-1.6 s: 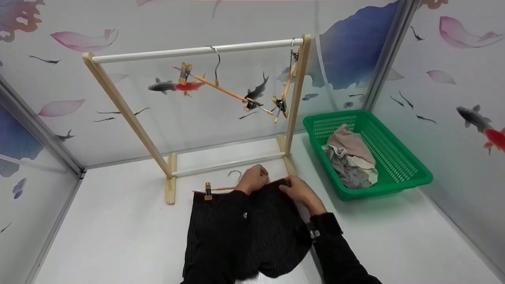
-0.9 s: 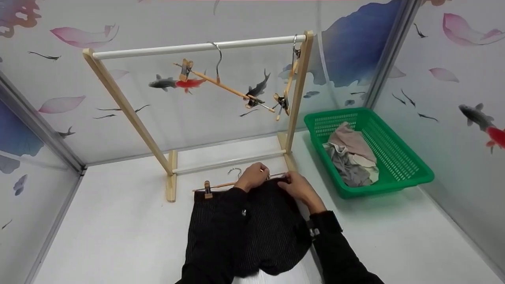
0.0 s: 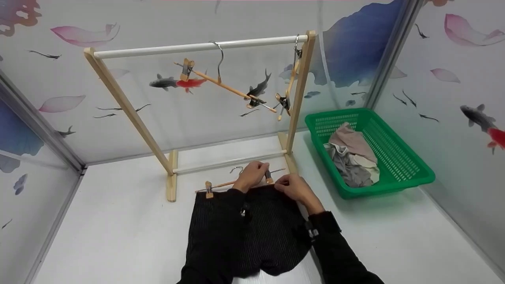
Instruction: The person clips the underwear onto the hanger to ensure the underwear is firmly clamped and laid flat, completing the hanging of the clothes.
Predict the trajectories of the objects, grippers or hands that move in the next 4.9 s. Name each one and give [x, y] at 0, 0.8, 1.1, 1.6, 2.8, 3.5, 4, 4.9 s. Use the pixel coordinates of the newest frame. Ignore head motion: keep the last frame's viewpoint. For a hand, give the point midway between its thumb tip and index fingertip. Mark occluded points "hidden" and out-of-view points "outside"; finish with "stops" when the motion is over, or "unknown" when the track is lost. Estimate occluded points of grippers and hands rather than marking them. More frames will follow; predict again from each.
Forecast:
left hand: [272, 168] [272, 166] [271, 165] [271, 163] [271, 166] [267, 169] [251, 184] [251, 186]
right hand: [279, 186] [278, 183] [278, 181] [278, 178] [280, 177] [281, 171] [269, 187] [269, 194]

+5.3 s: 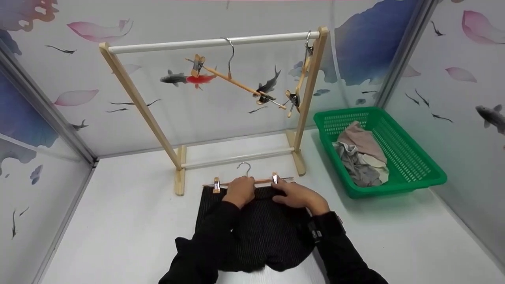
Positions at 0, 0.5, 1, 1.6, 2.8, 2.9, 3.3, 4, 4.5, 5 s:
black pinstriped underwear: [256, 226] [255, 229] [254, 228] [254, 221] [256, 209] [256, 207] [256, 195] [248, 192] [238, 189] [224, 184]
wooden clip hanger: [247, 181] [245, 185] [244, 180] [244, 171] [248, 163] [249, 160] [252, 150] [241, 152] [233, 148] [215, 140]
left hand: [255, 189] [253, 184] [251, 179] [249, 171] [248, 164] [247, 164] [237, 153] [227, 143] [222, 139] [208, 130]
right hand: [276, 190] [279, 184] [284, 178] [288, 169] [283, 173] [282, 171] [283, 165] [270, 171] [257, 174] [235, 170]

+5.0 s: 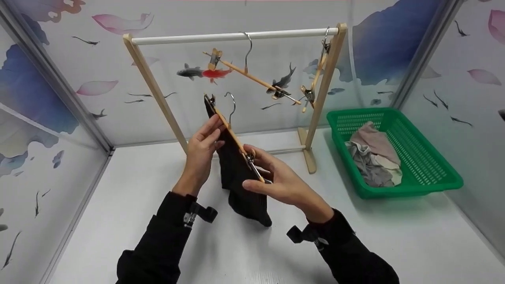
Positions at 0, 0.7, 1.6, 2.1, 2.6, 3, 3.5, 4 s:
black pinstriped underwear: [238, 174] [211, 164] [186, 152] [184, 150] [183, 150] [179, 131] stops
wooden clip hanger: [230, 132] [195, 97] [161, 84] stops
left hand: [223, 123] [191, 94] [158, 76] [156, 79] [155, 82] [144, 85] [182, 142] [266, 168]
right hand: [248, 163] [206, 124] [165, 103] [159, 103] [162, 105] [182, 112] [248, 153] [324, 132]

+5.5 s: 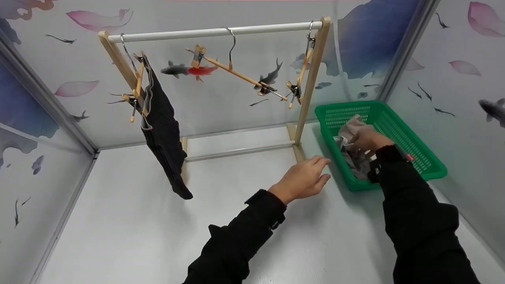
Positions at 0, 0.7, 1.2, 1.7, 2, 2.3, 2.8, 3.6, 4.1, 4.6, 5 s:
gray boxer briefs with lettered waistband: [356, 156] [349, 143] [316, 148] [290, 176] [271, 190] [271, 189] [273, 189] [270, 191] [269, 186] [262, 180] [257, 186]
left hand: [332, 170] [325, 158] [294, 153] [273, 191] [245, 194] [245, 201] [249, 213] [244, 217] [247, 203] [237, 188] [232, 188]
right hand: [349, 150] [346, 109] [331, 107] [307, 140] [295, 170] [305, 194] [311, 203] [308, 201] [302, 206] [304, 191] [301, 177]

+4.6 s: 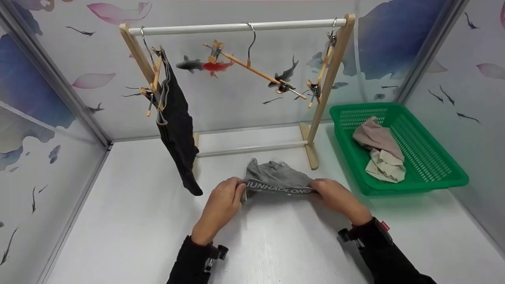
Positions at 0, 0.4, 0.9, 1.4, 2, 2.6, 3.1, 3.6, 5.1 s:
gray boxer briefs with lettered waistband: [277, 180] [272, 186] [278, 190] [277, 186] [281, 196] [285, 209] [290, 205] [282, 220] [278, 221]
left hand: [248, 186] [244, 186] [251, 197] [232, 178] [223, 172] [231, 183] [230, 184] [238, 187] [251, 198]
right hand: [315, 192] [314, 178] [319, 174] [328, 168] [344, 160] [341, 172] [353, 170] [327, 179] [311, 190]

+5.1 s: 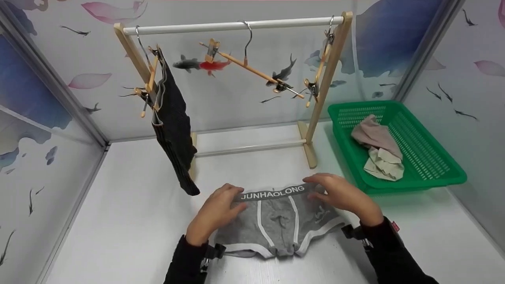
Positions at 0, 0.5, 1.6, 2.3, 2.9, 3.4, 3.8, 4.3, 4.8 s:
left hand: [249, 198] [258, 221] unknown
right hand: [309, 189] [308, 210] [307, 219] [307, 218] [314, 164] [320, 105] [307, 95] [311, 81] [333, 65]

